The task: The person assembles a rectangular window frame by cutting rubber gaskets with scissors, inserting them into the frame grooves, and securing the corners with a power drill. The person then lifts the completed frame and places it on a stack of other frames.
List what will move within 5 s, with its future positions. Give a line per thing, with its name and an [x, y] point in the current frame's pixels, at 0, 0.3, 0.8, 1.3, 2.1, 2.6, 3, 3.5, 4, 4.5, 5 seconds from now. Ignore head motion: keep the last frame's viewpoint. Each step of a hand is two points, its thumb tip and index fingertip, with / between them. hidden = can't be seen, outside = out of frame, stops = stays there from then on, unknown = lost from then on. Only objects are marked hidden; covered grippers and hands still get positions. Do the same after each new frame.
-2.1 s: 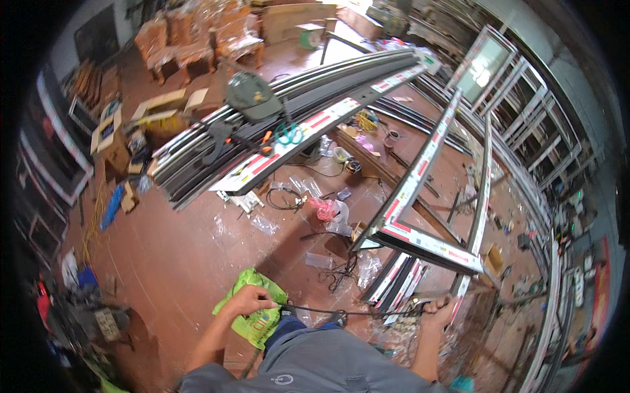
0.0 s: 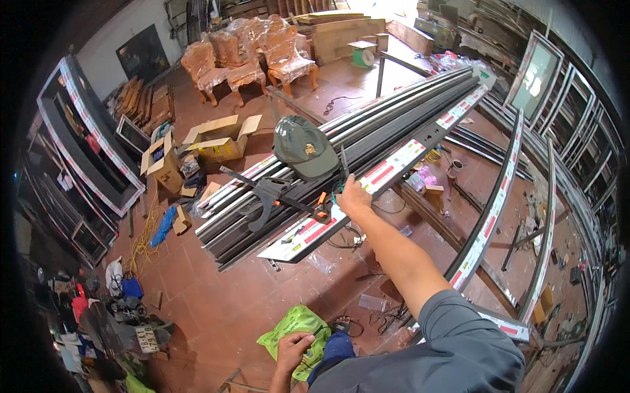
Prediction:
green-handled scissors: [344, 177] [365, 188] [448, 339] [468, 362] [455, 357] [451, 348] [452, 345] [444, 340] [401, 224] [356, 173] [356, 176]
black rubber gasket strip: hidden hidden hidden [449, 338] [436, 330] [432, 322] [428, 318] [418, 318] [407, 317] [398, 315] [389, 314]
short mitred aluminium frame profile: [497, 325] [497, 325] [497, 325] [497, 325] [497, 325] [497, 325] [497, 325] [497, 325] [497, 325] [497, 325] [476, 309]
left hand: [311, 337]/[313, 337] [309, 315]/[310, 317] [415, 311]/[411, 313] [449, 336]/[444, 336] [435, 331]/[430, 332] [430, 322]/[425, 322] [426, 320]/[423, 317] [413, 320]/[412, 316] [360, 316]/[360, 315] [337, 319]/[337, 319] [383, 316]/[383, 314]
right hand: [341, 195]/[353, 180] [362, 195]/[365, 191] [455, 350]/[428, 335] [474, 376]/[446, 359] [448, 374]/[439, 351] [448, 366]/[436, 343] [451, 360]/[438, 344] [442, 354]/[433, 345] [395, 232]/[404, 231] [353, 181]/[365, 174] [466, 303]/[471, 298]

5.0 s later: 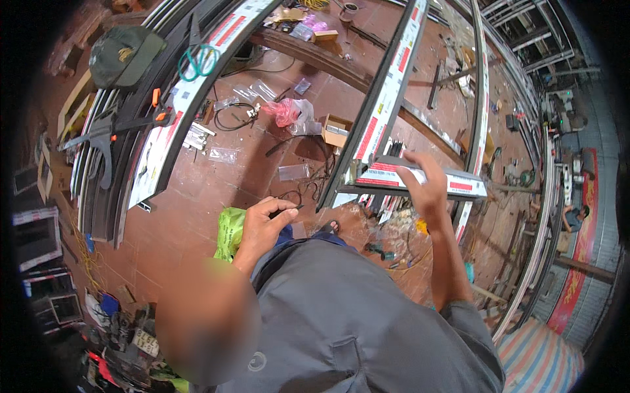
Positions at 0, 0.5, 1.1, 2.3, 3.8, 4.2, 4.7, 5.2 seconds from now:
black rubber gasket strip: [299, 206] [333, 192] [325, 188] [327, 189] [256, 198] [279, 186] [314, 189] [324, 205]
short mitred aluminium frame profile: [415, 180] [404, 176] [403, 177] [415, 180] [425, 183] [425, 183] [425, 183] [429, 179]
left hand: [293, 212]/[292, 208] [329, 192]/[326, 188] [319, 186]/[319, 188] [313, 192]/[309, 194] [170, 221]/[167, 221] [217, 186]/[218, 183] [290, 186]/[291, 185] [319, 170]/[322, 167]
right hand: [399, 169]/[404, 161] [417, 190]/[390, 191] [402, 188]/[387, 191] [347, 198]/[347, 190] [352, 198]/[352, 194] [385, 203]/[387, 199] [424, 203]/[427, 199] [410, 190]/[413, 182]

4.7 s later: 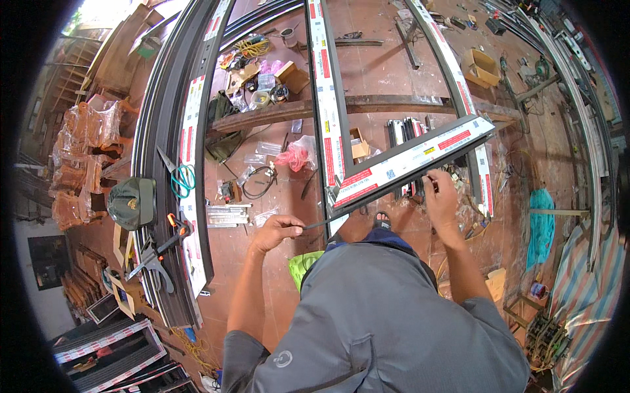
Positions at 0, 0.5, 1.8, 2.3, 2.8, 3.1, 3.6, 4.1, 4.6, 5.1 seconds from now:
black rubber gasket strip: [317, 225] [328, 235] [311, 283] [312, 322] [304, 324] [305, 290] [323, 243] [313, 232] [306, 223] [309, 223]
short mitred aluminium frame profile: [411, 164] [410, 157] [240, 181] [272, 188] [322, 194] [372, 180] [415, 164] [402, 166] [397, 170] [397, 170]
left hand: [301, 231]/[303, 229] [303, 213]/[315, 203] [257, 193]/[236, 177] [288, 243]/[262, 205] [310, 257]/[294, 207] [340, 230]/[332, 185] [386, 180]/[384, 157] [320, 150]/[317, 147] [299, 224]/[301, 224] [305, 224]/[303, 227]
right hand: [428, 178]/[429, 173] [404, 176]/[404, 166] [261, 161]/[275, 161] [291, 75]/[303, 81] [377, 91]/[375, 93] [458, 111]/[456, 110] [496, 142]/[494, 145] [485, 151]/[482, 151] stops

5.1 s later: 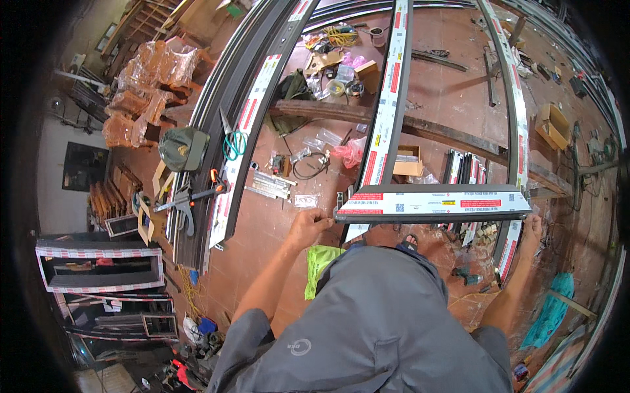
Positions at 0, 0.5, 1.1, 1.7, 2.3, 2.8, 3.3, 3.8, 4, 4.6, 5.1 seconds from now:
black rubber gasket strip: [335, 222] [337, 226] [335, 225] [333, 225] [335, 225] [341, 225] [347, 224] [343, 226] [343, 225] [355, 226] hidden
short mitred aluminium frame profile: [433, 204] [433, 204] [437, 194] [440, 189] [443, 190] [446, 191] [437, 195] stops
left hand: [330, 222]/[327, 223] [315, 220]/[317, 221] [316, 222]/[317, 218] [326, 226]/[329, 221] [330, 226]/[330, 222] [336, 226]/[336, 224] [343, 225]/[341, 229] [341, 225]/[339, 229] [340, 225]/[337, 229] [354, 228]/[352, 225] [367, 226]/[367, 224]
right hand: [529, 216]/[526, 216] [526, 220]/[525, 213] [524, 200]/[522, 196] [527, 187]/[525, 186] [527, 188]/[526, 187] [530, 186]/[529, 185] [535, 186]/[534, 182] [460, 210]/[455, 219] [458, 202]/[451, 209] [471, 199]/[471, 211] [235, 158]/[243, 137]

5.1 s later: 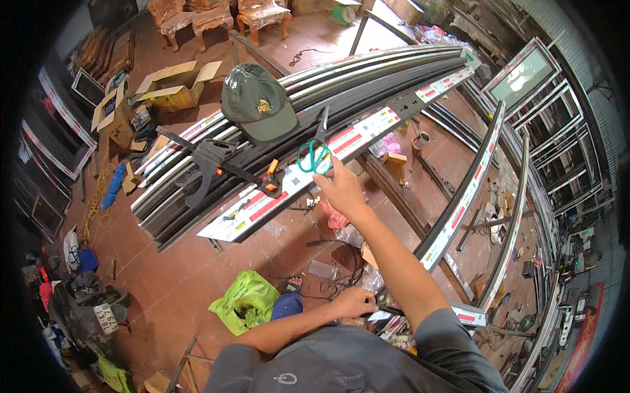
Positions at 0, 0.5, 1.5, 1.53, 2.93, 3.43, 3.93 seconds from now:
green-handled scissors: [316, 148] [328, 159] [344, 362] [343, 360] [340, 360] [317, 336] [322, 329]
black rubber gasket strip: hidden hidden [357, 307] [356, 307] [333, 308] [353, 305] [354, 303]
left hand: [376, 310]/[372, 306] [373, 308]/[372, 306] [353, 307]/[355, 306] [353, 307]/[356, 306] [366, 294]/[357, 294] [353, 304]/[354, 304] [354, 302]/[355, 301]
right hand: [319, 176]/[335, 161] [327, 178]/[329, 170] [339, 365]/[331, 359] [339, 364]/[331, 358] [330, 362]/[332, 354] [315, 330]/[305, 330] [323, 321]/[310, 322]

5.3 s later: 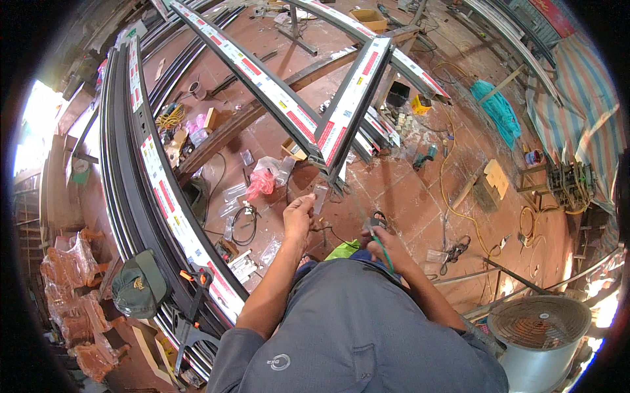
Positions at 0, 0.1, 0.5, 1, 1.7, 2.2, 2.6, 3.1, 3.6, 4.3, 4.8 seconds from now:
green-handled scissors: [375, 238] [387, 235] [432, 199] [440, 117] [196, 160] [164, 193] [163, 198] stops
black rubber gasket strip: [327, 228] [330, 226] [337, 212] [338, 229] [319, 239] [323, 226] [327, 212] [333, 191] [337, 193] [355, 251] [350, 256]
short mitred aluminium frame profile: [352, 98] [352, 98] [352, 98] [352, 98] [352, 98] [352, 98] [352, 98] [355, 100] [351, 105] [407, 141] [409, 159]
left hand: [312, 194]/[315, 197] [317, 194]/[320, 198] [321, 186]/[320, 193] [312, 208]/[317, 214] [321, 250]/[331, 250] [351, 252]/[365, 246] [309, 257]/[325, 253] [314, 184]/[316, 188] [312, 182]/[315, 188] [333, 243]/[324, 240] [332, 245]/[329, 245]
right hand: [367, 240]/[366, 235] [380, 235]/[376, 235] [424, 197]/[423, 202] [440, 127]/[438, 111] [210, 154]/[193, 153] [171, 188]/[164, 198] [297, 60]/[282, 57] [404, 36]/[405, 33] [379, 40]/[377, 41] [458, 78]/[441, 91] [459, 112]/[441, 112]

